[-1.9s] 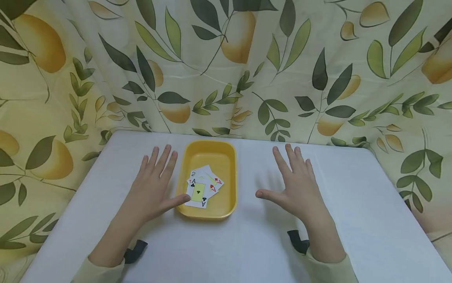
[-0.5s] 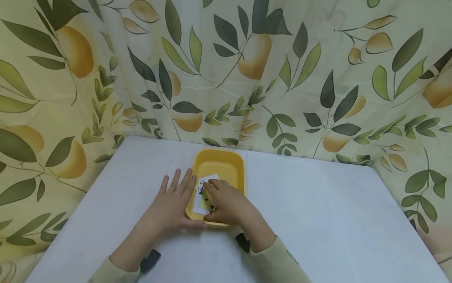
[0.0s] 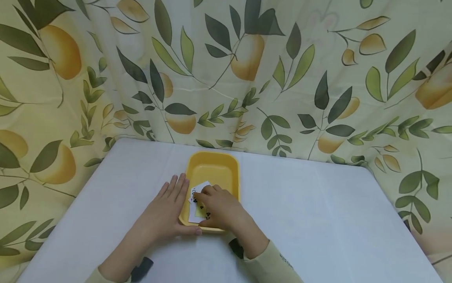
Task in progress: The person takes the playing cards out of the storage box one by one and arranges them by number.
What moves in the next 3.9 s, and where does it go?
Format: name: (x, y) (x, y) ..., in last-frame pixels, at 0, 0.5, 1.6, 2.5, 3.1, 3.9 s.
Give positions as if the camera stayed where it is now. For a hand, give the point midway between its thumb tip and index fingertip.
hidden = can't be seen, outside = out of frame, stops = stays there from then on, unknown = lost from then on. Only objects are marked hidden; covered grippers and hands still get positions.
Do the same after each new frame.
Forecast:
ace of clubs playing card: (201, 205) (201, 205) (220, 184) (254, 170) (256, 170) (250, 170)
right hand: (204, 210) (205, 210) (226, 185) (259, 169) (261, 169) (255, 168)

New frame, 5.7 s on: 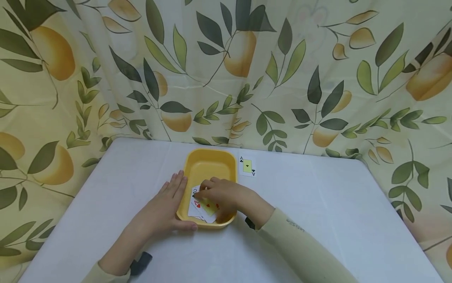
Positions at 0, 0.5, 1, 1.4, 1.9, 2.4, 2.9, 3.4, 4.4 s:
ace of hearts playing card: (208, 204) (206, 201) (208, 185) (221, 175) (242, 170) (258, 167) (267, 165) stops
right hand: (212, 211) (209, 204) (213, 187) (225, 177) (246, 171) (262, 168) (271, 166) stops

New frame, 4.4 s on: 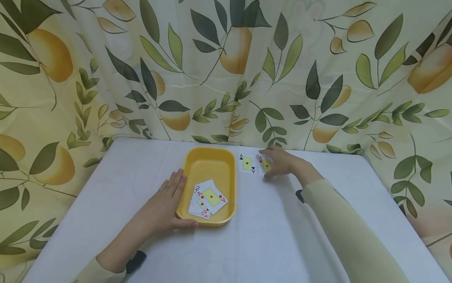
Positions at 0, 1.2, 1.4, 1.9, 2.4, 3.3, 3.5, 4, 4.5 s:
ace of diamonds playing card: (211, 197) (211, 197) (211, 197) (209, 197) (210, 199) (209, 196) (212, 192) (236, 169) (274, 164)
right hand: (268, 164) (223, 187) (220, 190) (214, 201) (214, 202) (213, 199) (215, 195) (239, 170) (277, 164)

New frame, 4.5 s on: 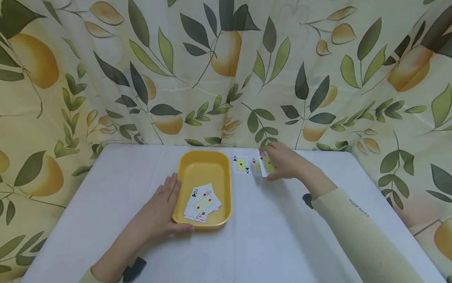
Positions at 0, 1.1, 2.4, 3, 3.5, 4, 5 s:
ace of diamonds playing card: (268, 164) (280, 166) stops
two of diamonds playing card: (203, 203) (203, 203) (198, 209) (200, 207) (199, 204) (198, 195) (224, 174)
right hand: (270, 164) (283, 167) (209, 199) (205, 202) (205, 203) (205, 193) (232, 174)

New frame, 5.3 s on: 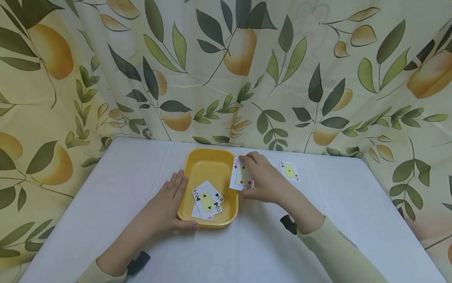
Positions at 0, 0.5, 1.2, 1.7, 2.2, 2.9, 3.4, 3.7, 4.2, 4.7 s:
two of diamonds playing card: (242, 174) (253, 177) (250, 186) (248, 188) stops
right hand: (248, 174) (259, 176) (256, 186) (253, 188) (255, 186) (237, 184) (217, 196) (214, 199) (212, 203) (210, 204)

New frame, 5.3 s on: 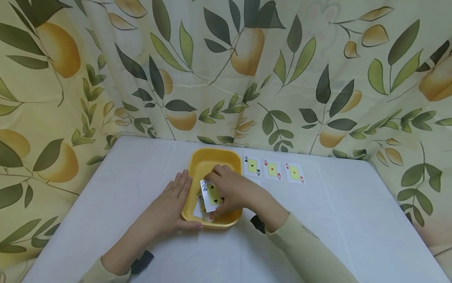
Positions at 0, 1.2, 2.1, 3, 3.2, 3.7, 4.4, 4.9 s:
two of clubs playing card: (213, 194) (265, 189) (275, 192) hidden hidden (275, 193) stops
right hand: (217, 198) (269, 189) (280, 192) (248, 184) (237, 189) (219, 204) (212, 203) (211, 201)

